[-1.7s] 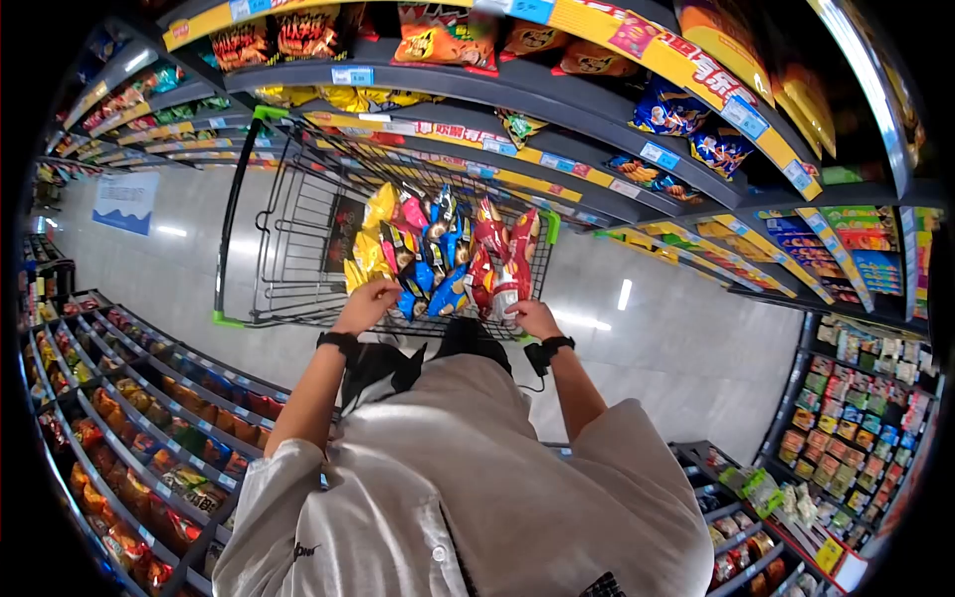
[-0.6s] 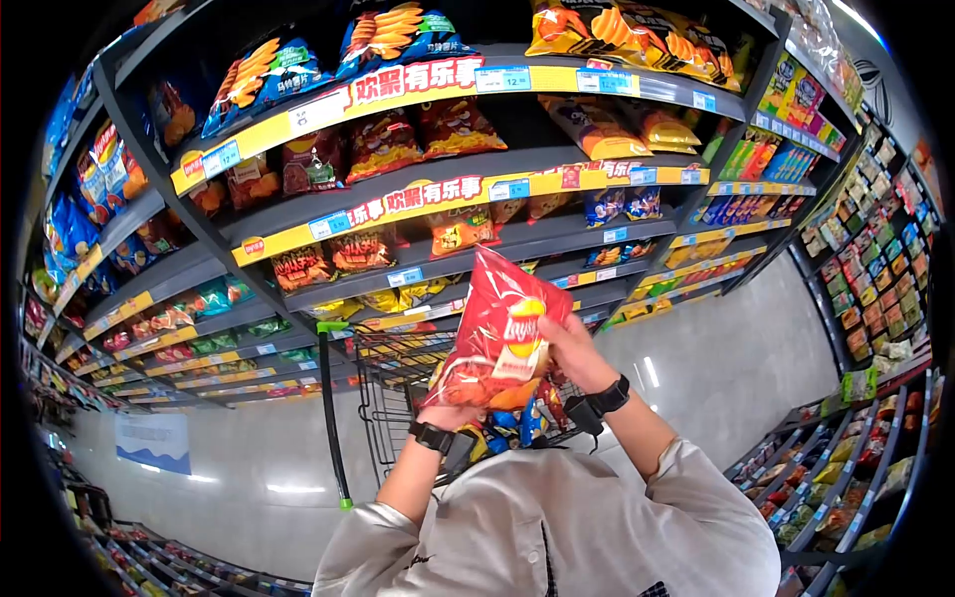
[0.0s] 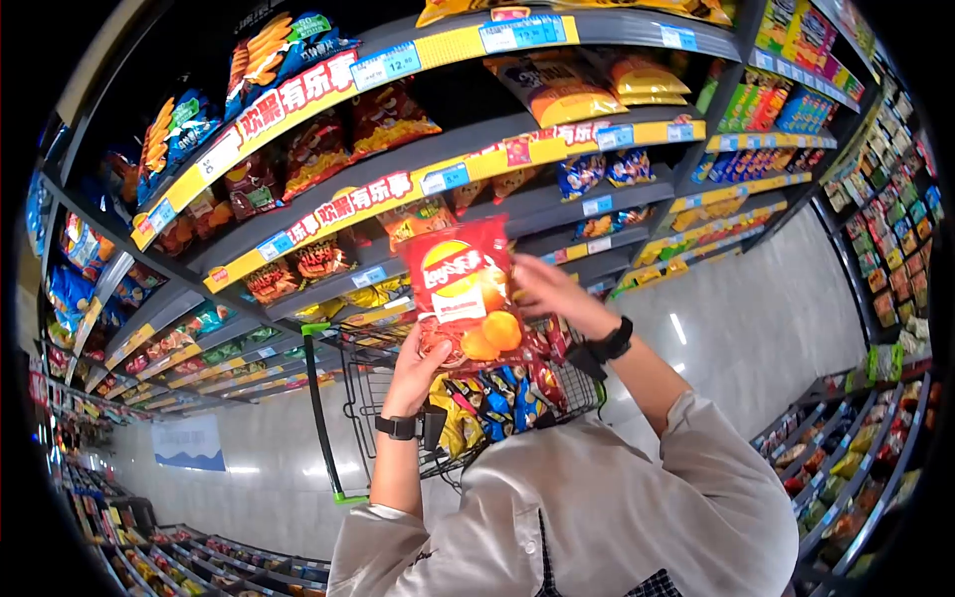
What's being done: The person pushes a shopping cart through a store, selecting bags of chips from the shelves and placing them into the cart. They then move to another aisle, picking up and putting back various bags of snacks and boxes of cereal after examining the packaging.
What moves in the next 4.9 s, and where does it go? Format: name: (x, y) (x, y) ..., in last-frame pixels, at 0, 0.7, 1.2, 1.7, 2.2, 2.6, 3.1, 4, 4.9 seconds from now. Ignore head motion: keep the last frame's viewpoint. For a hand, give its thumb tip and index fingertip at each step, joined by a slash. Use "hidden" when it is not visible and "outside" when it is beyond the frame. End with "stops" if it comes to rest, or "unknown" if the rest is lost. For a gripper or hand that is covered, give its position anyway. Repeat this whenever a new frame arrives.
red Lay's chip bag: (463, 294) (456, 322) (304, 339) (252, 381) (359, 380) (331, 425) (229, 493) (164, 319) (165, 258)
left hand: (447, 338)/(441, 312) (431, 359)/(426, 340) (328, 370)/(311, 352) (270, 413)/(253, 393) (352, 412)/(356, 394) (324, 457)/(323, 433) (234, 518)/(234, 505) (163, 346)/(156, 328) (151, 301)/(140, 280)
right hand: (519, 264)/(508, 260) (501, 356)/(490, 313) (393, 459)/(367, 427) (322, 504)/(333, 500) (421, 426)/(407, 389) (370, 456)/(362, 444) (244, 519)/(249, 507) (173, 359)/(184, 323) (174, 337)/(168, 325)

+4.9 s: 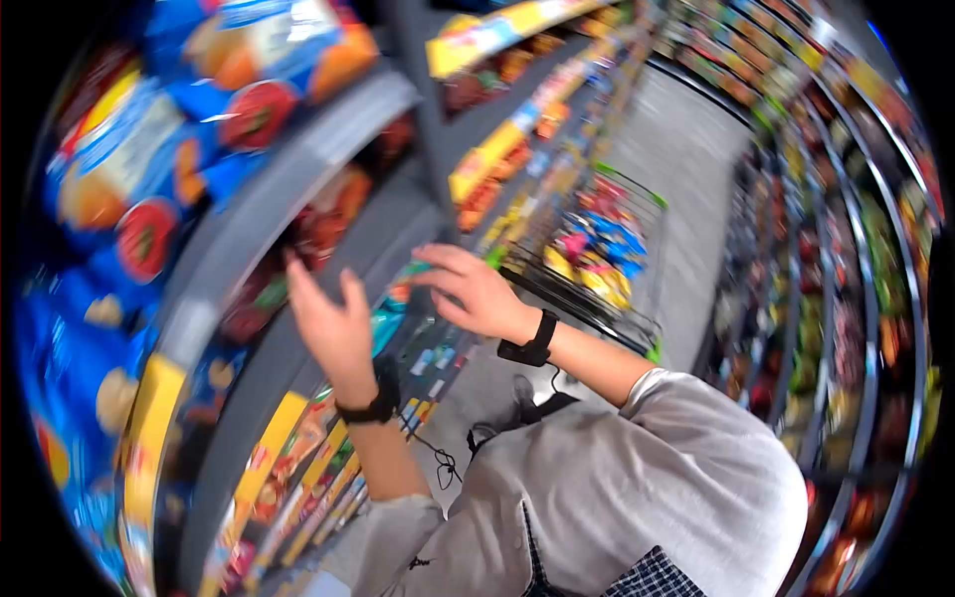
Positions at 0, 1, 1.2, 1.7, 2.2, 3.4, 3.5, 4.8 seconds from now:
shopping cart with green corners: (589, 257) (577, 295) (575, 310) (554, 366) (528, 416) (495, 433) stops
maroon Lay's chip bag: hidden hidden hidden hidden (598, 359) (570, 361) (579, 361) (525, 456)
left hand: (344, 269)/(293, 247) (588, 370)/(563, 347) (571, 401)/(545, 379) (557, 499)/(537, 498) (511, 549)/(507, 547) (520, 463)/(483, 456) (551, 435)/(512, 421) (548, 483)/(510, 470)
right hand: (440, 292)/(421, 275) (623, 407)/(616, 391) (632, 414)/(615, 411) (713, 360)/(712, 363) (699, 371)/(694, 370) (579, 348)/(579, 345) (583, 358)/(581, 354) (594, 460)/(543, 429)

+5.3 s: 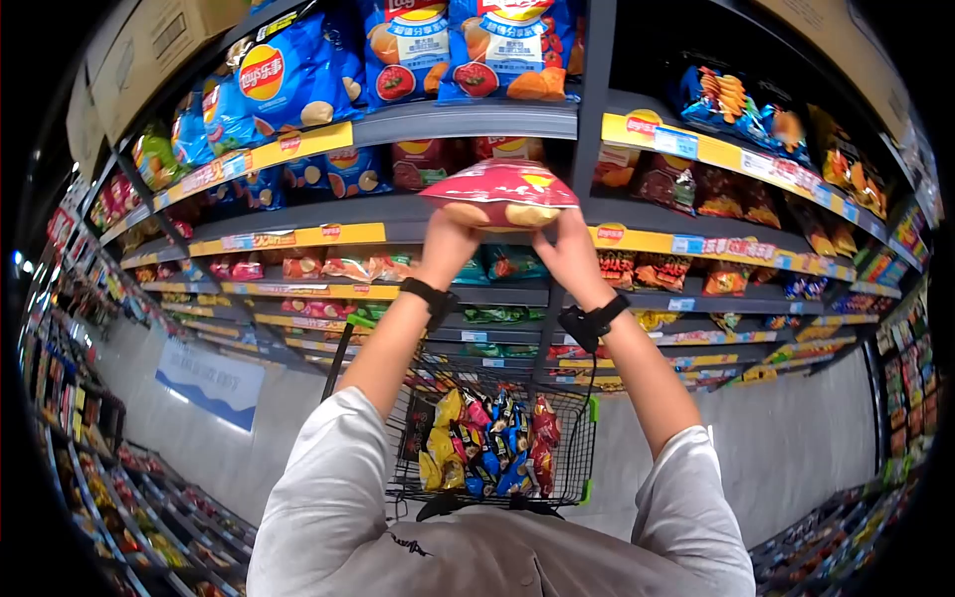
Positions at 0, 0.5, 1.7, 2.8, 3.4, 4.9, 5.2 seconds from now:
maroon Lay's chip bag: (500, 196) (421, 171) hidden (412, 175) stops
red Lay's chip bag: (545, 466) (545, 466) (526, 437) (458, 386) (526, 377) (626, 177) (623, 182)
left hand: (480, 221)/(480, 212) (416, 204)/(408, 190) (471, 437)/(473, 436) (482, 417)/(484, 397) (499, 372)/(509, 366) (631, 249)/(631, 216) (521, 370)/(518, 355)
right hand: (539, 230)/(546, 181) (465, 226)/(475, 171) (535, 465)/(536, 461) (498, 393)/(509, 360) (558, 393)/(549, 385) (626, 187)/(633, 183) (678, 254)/(677, 241)

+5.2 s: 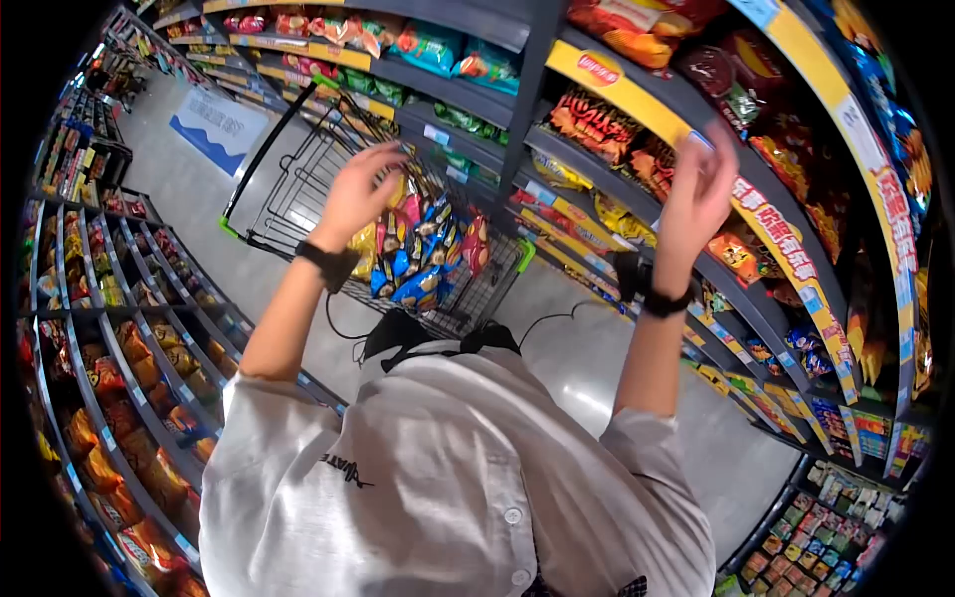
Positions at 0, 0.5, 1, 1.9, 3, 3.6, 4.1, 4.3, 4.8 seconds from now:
maroon Lay's chip bag: (476, 242) (476, 242) (457, 253) (500, 240) (756, 112) (741, 98) stops
left hand: (395, 174)/(403, 157) (411, 274)/(410, 269) (409, 268)/(420, 236) (500, 165)/(535, 178) (686, 170)/(735, 118) (602, 199)/(637, 161) (292, 282)/(290, 272) (241, 251)/(236, 241) (246, 204)/(243, 194)
right hand: (671, 143)/(683, 128) (458, 270)/(463, 269) (449, 260)/(452, 256) (507, 293)/(557, 235) (759, 135)/(789, 120) (758, 163)/(804, 161) (506, 382)/(503, 385) (539, 346)/(536, 344) (417, 348)/(420, 344)

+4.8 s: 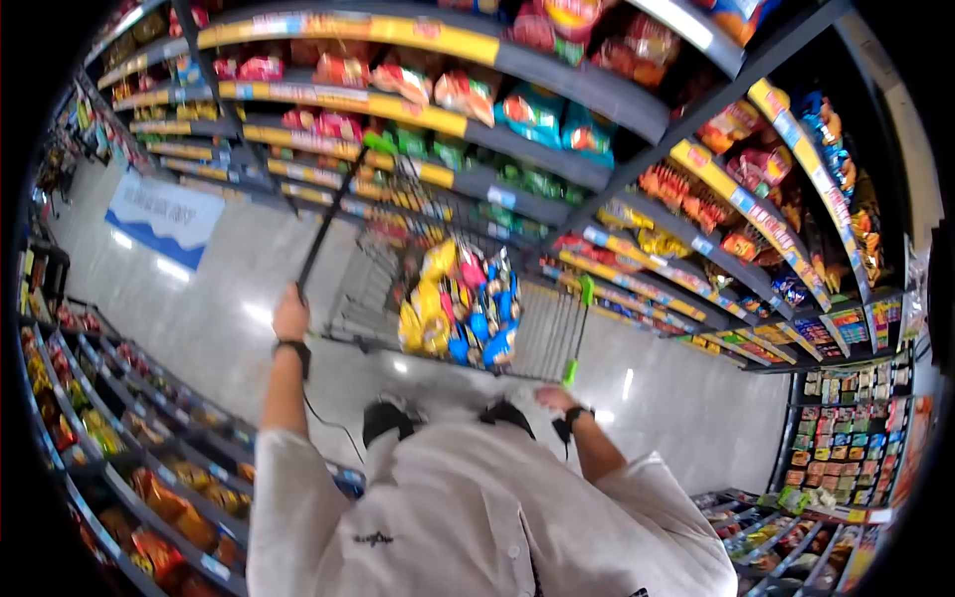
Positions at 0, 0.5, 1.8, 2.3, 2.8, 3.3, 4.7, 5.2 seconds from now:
shopping cart with green corners: (440, 291) (419, 296) (349, 291) (362, 266) stops
blue Lay's chip bag: (492, 343) (492, 343) (392, 340) (345, 218) (356, 205) (380, 95) outside outside
blue and black Lay's chip bag: hidden hidden (422, 276) (422, 276) (422, 276) (422, 276) (444, 304) (429, 311)
left hand: (303, 293)/(293, 282) (273, 296)/(263, 285) (236, 277)/(209, 250) (265, 214)/(295, 186) (297, 204)/(322, 174) (336, 87)/(350, 85) (408, 243)/(416, 237) (415, 287)/(415, 284)
right hand: (539, 392)/(534, 389) (513, 357)/(514, 358) (410, 316)/(414, 311) (352, 154)/(354, 167) (340, 132)/(363, 120) (398, 109)/(427, 98) (430, 309)/(431, 308) (422, 316)/(427, 319)

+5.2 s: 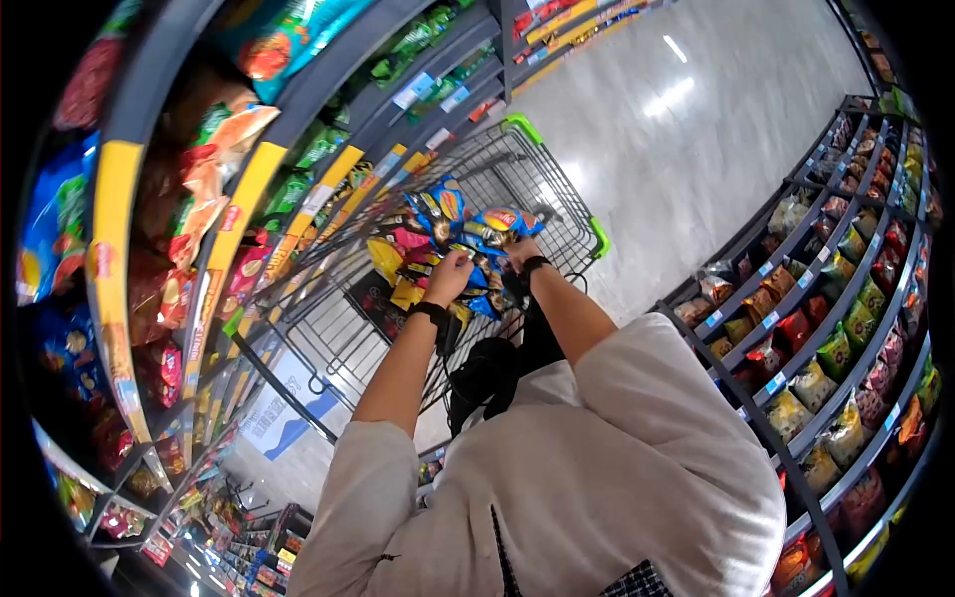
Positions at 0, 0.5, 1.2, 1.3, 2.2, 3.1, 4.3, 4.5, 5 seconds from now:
blue and black Lay's chip bag: (500, 228) (471, 408) (364, 460) (298, 419) (50, 290) hidden (54, 297) stops
blue and black Lay's chip bag: hidden hidden hidden hidden hidden (468, 270) (299, 506) (284, 494) (119, 449)
left hand: (470, 259)/(466, 252) (441, 414)/(411, 344) (354, 484)/(346, 454) (304, 451)/(302, 421) (69, 313)/(77, 316) (459, 260)/(446, 246) (272, 505)/(265, 478) (305, 513)/(290, 476) (150, 461)/(134, 457)
right hand: (502, 246)/(508, 239) (470, 405)/(418, 399) (224, 530)/(182, 453) (233, 422)/(233, 351) (240, 289)/(239, 283) (474, 260)/(478, 237) (317, 532)/(308, 501) (307, 520)/(299, 489) (137, 441)/(109, 432)

